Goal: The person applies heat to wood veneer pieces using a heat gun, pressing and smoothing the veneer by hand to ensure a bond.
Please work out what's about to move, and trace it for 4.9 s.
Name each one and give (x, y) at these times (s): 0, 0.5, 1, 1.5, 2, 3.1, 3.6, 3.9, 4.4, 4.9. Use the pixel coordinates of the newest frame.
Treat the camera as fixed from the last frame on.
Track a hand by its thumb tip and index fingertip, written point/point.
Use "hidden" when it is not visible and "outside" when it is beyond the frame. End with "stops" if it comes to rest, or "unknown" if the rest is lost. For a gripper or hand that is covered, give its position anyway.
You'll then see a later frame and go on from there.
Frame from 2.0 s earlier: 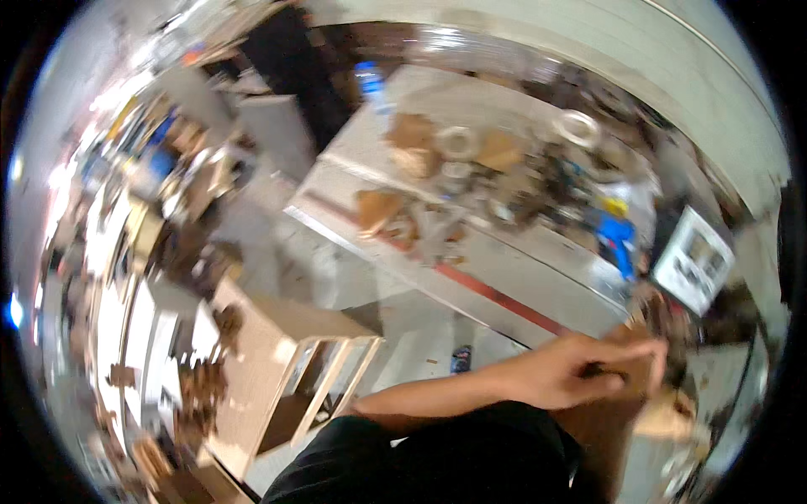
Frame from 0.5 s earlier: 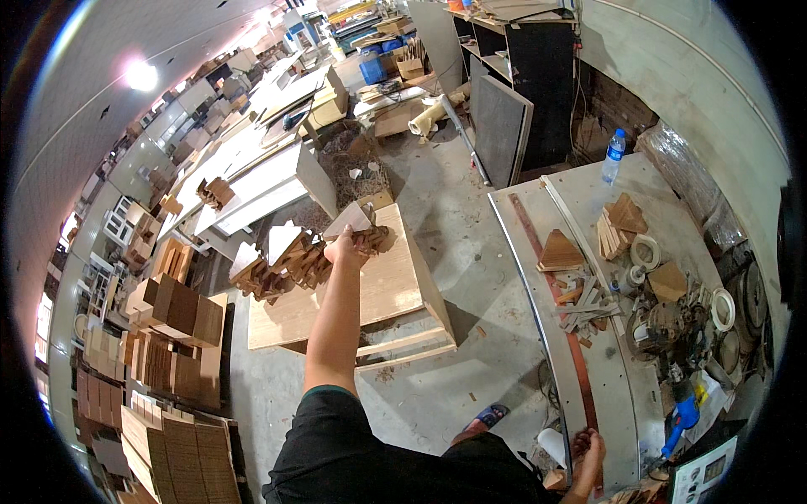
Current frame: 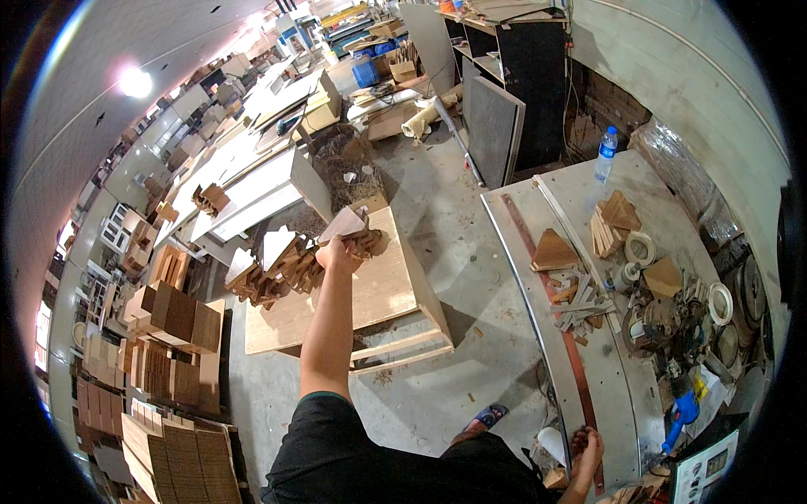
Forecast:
thin edge-banding veneer strip: hidden hidden hidden hidden hidden hidden (558, 302) (570, 405) (603, 413) (609, 416)
left hand: (340, 234)/(339, 235) (335, 236)/(333, 240) (335, 235)/(330, 239) (329, 234)/(331, 240) (349, 222)/(355, 228) (570, 305)/(565, 299) (552, 311)/(551, 318) (558, 393)/(552, 391) (577, 318)/(577, 308) (589, 414)/(608, 397)
right hand: (595, 430)/(588, 427) (594, 430)/(588, 428) (594, 430)/(587, 427) (589, 429)/(583, 427) (583, 424)/(577, 424) (562, 426)/(565, 420) (560, 428)/(568, 420) (570, 420)/(591, 404) (601, 427)/(610, 420) (626, 423)/(642, 416)

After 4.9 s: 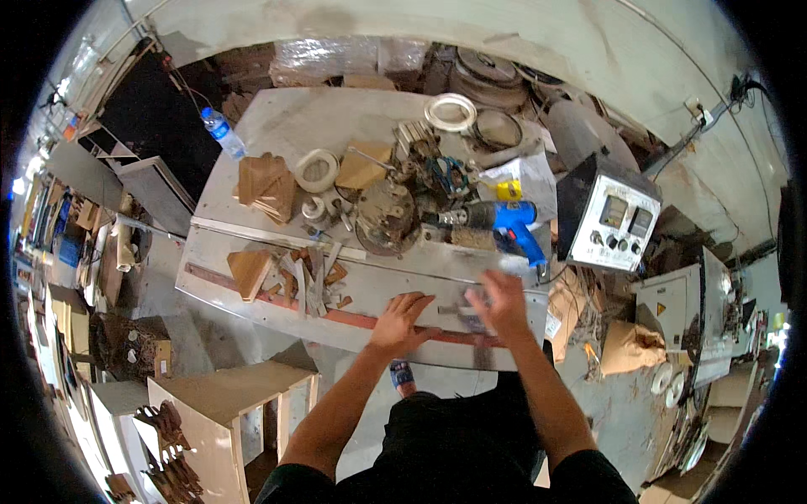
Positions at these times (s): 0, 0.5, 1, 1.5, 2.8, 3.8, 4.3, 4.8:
blue heat gun: (503, 217) (500, 216) (561, 257) (522, 302) (514, 303) (538, 306) (517, 303) (539, 302)
left hand: (435, 329)/(431, 302) (440, 324)/(438, 306) (437, 319)/(440, 307) (438, 319)/(441, 306) (438, 319)/(440, 305) (438, 318)/(439, 305) (438, 319)/(441, 306) (435, 313)/(440, 304)
right hand: (476, 295)/(482, 276) (512, 234)/(532, 232) (565, 278)/(577, 273) (542, 317)/(555, 298) (530, 315)/(542, 298) (560, 318)/(571, 303) (533, 317)/(544, 302) (559, 318)/(571, 302)

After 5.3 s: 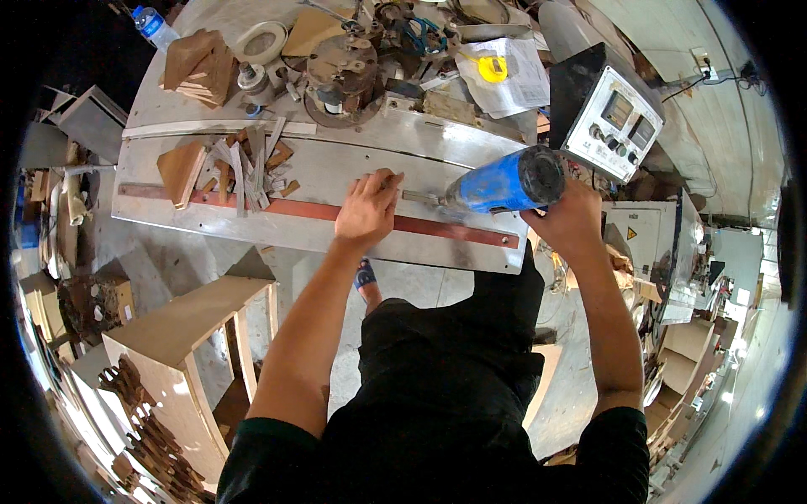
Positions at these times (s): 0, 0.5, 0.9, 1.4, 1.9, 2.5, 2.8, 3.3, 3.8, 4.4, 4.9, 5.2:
triangular wood-veneer panel: (179, 170) (179, 170) (179, 170) (179, 170) (179, 170) (179, 170) (179, 170) (179, 170) (179, 170) (194, 164) (175, 165) (233, 204)
blue heat gun: (507, 183) (478, 171) (472, 168) (479, 171) (497, 178) (479, 174) (506, 180) (531, 189) (481, 121) (486, 100) (482, 96) (529, 146)
left hand: (394, 195)/(401, 175) (381, 184)/(366, 149) (383, 182)/(368, 150) (383, 183)/(368, 150) (384, 183)/(369, 150) (385, 184)/(367, 150) (385, 183)/(367, 149) (382, 183)/(366, 149) (378, 198)/(359, 169) (211, 185)/(189, 145) (188, 175)/(177, 149) (252, 231)/(233, 177)
right hand: (527, 207)/(539, 189) (503, 203)/(514, 182) (497, 198)/(507, 177) (503, 202)/(513, 178) (516, 206)/(527, 184) (501, 202)/(513, 181) (524, 207)/(538, 188) (550, 214)/(566, 197) (491, 155)/(509, 147) (489, 130)/(494, 124) (505, 141)/(510, 127) (506, 181)/(521, 155)

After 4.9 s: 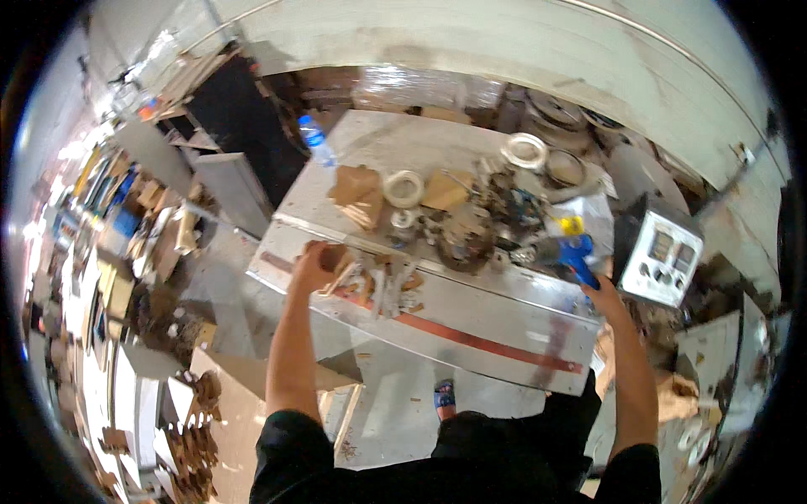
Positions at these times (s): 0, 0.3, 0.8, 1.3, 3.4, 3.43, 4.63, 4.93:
triangular wood-veneer panel: (328, 258) (384, 303) (541, 349) (544, 326) (533, 328) (532, 329) (531, 322) (538, 334)
thin edge-banding veneer strip: (520, 330) (520, 330) hidden hidden hidden hidden hidden (560, 308)
left hand: (336, 270)/(330, 247) (387, 326)/(387, 285) (514, 360)/(528, 330) (509, 326)/(515, 317) (495, 325)/(502, 316) (494, 325)/(502, 317) (498, 329)/(501, 319) (534, 338)/(530, 319)
right hand: (583, 288)/(588, 275) (579, 319)/(592, 298) (545, 367)/(552, 354) (560, 339)/(562, 329) (550, 339)/(552, 329) (550, 339)/(551, 330) (548, 335)/(552, 326) (561, 320)/(566, 294)

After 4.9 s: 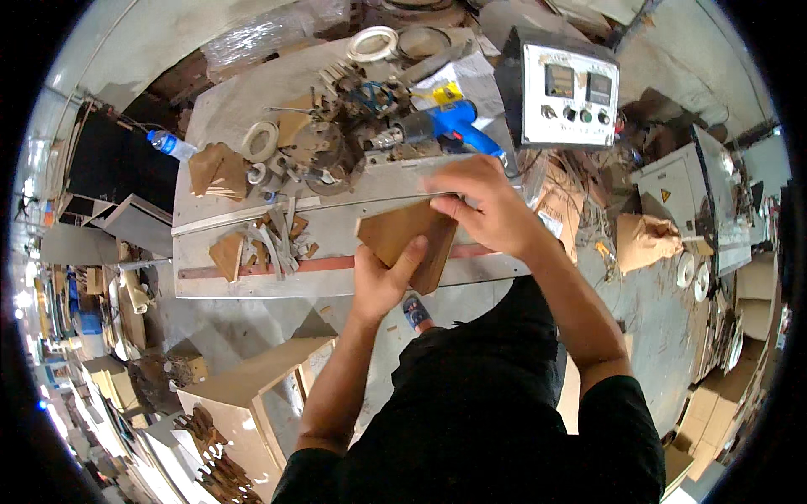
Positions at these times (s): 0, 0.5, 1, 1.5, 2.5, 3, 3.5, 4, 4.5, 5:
triangular wood-veneer panel: (411, 239) (338, 222) (338, 217) (408, 232) (444, 271) (425, 256) (426, 247) (399, 224) (459, 269) (464, 331)
thin edge-banding veneer strip: (441, 194) (400, 207) (400, 206) (478, 234) (510, 279) (494, 267) (494, 252) hidden hidden hidden
left hand: (419, 242)/(411, 221) (338, 238)/(324, 205) (329, 225)/(332, 195) (406, 237)/(399, 203) (455, 287)/(446, 253) (445, 277)/(416, 213) (443, 261)/(420, 216) (389, 237)/(405, 200) (432, 277)/(469, 242) (457, 350)/(458, 255)
right hand: (445, 209)/(438, 176) (368, 284)/(384, 201) (440, 283)/(420, 187) (653, 335)/(663, 143) (703, 195)/(657, 45) (658, 286)/(627, 126) (642, 239)/(590, 115) (487, 248)/(437, 202) (446, 368)/(464, 173) (556, 365)/(478, 249)

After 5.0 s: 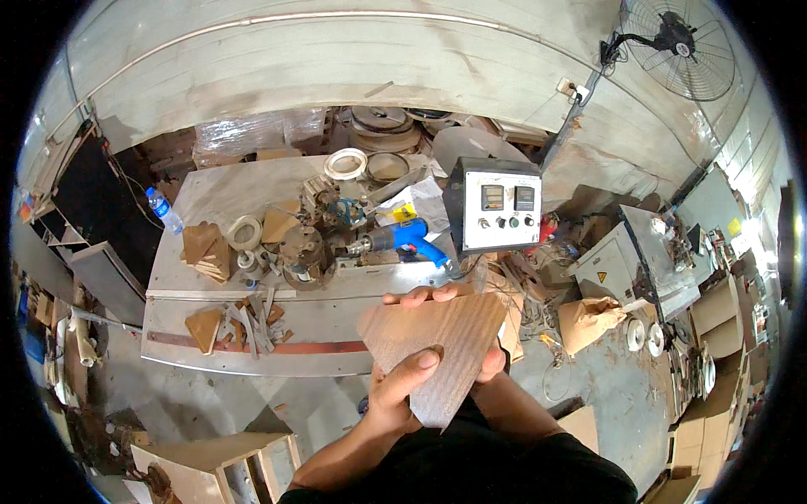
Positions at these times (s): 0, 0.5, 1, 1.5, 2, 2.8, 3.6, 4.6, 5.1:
triangular wood-veneer panel: (435, 346) (442, 351) (406, 326) (394, 320) (391, 297) (400, 313) (427, 348) (321, 340) (321, 341)
thin edge-banding veneer strip: hidden hidden hidden (445, 327) (445, 293) (445, 314) hidden hidden hidden
left hand: (432, 357)/(426, 302) (453, 372)/(419, 309) (414, 339)/(404, 306) (368, 305)/(374, 276) (360, 297)/(342, 271) (383, 314)/(366, 292) (400, 329)/(401, 308) (317, 360)/(304, 357) (227, 335)/(204, 315)
right hand: (502, 359)/(439, 294) (528, 299)/(462, 311) (477, 328)/(436, 298) (438, 327)/(448, 301) (462, 312)/(402, 306) (462, 333)/(412, 293) (504, 281)/(455, 296) (403, 352)/(391, 356) (409, 353)/(399, 356)

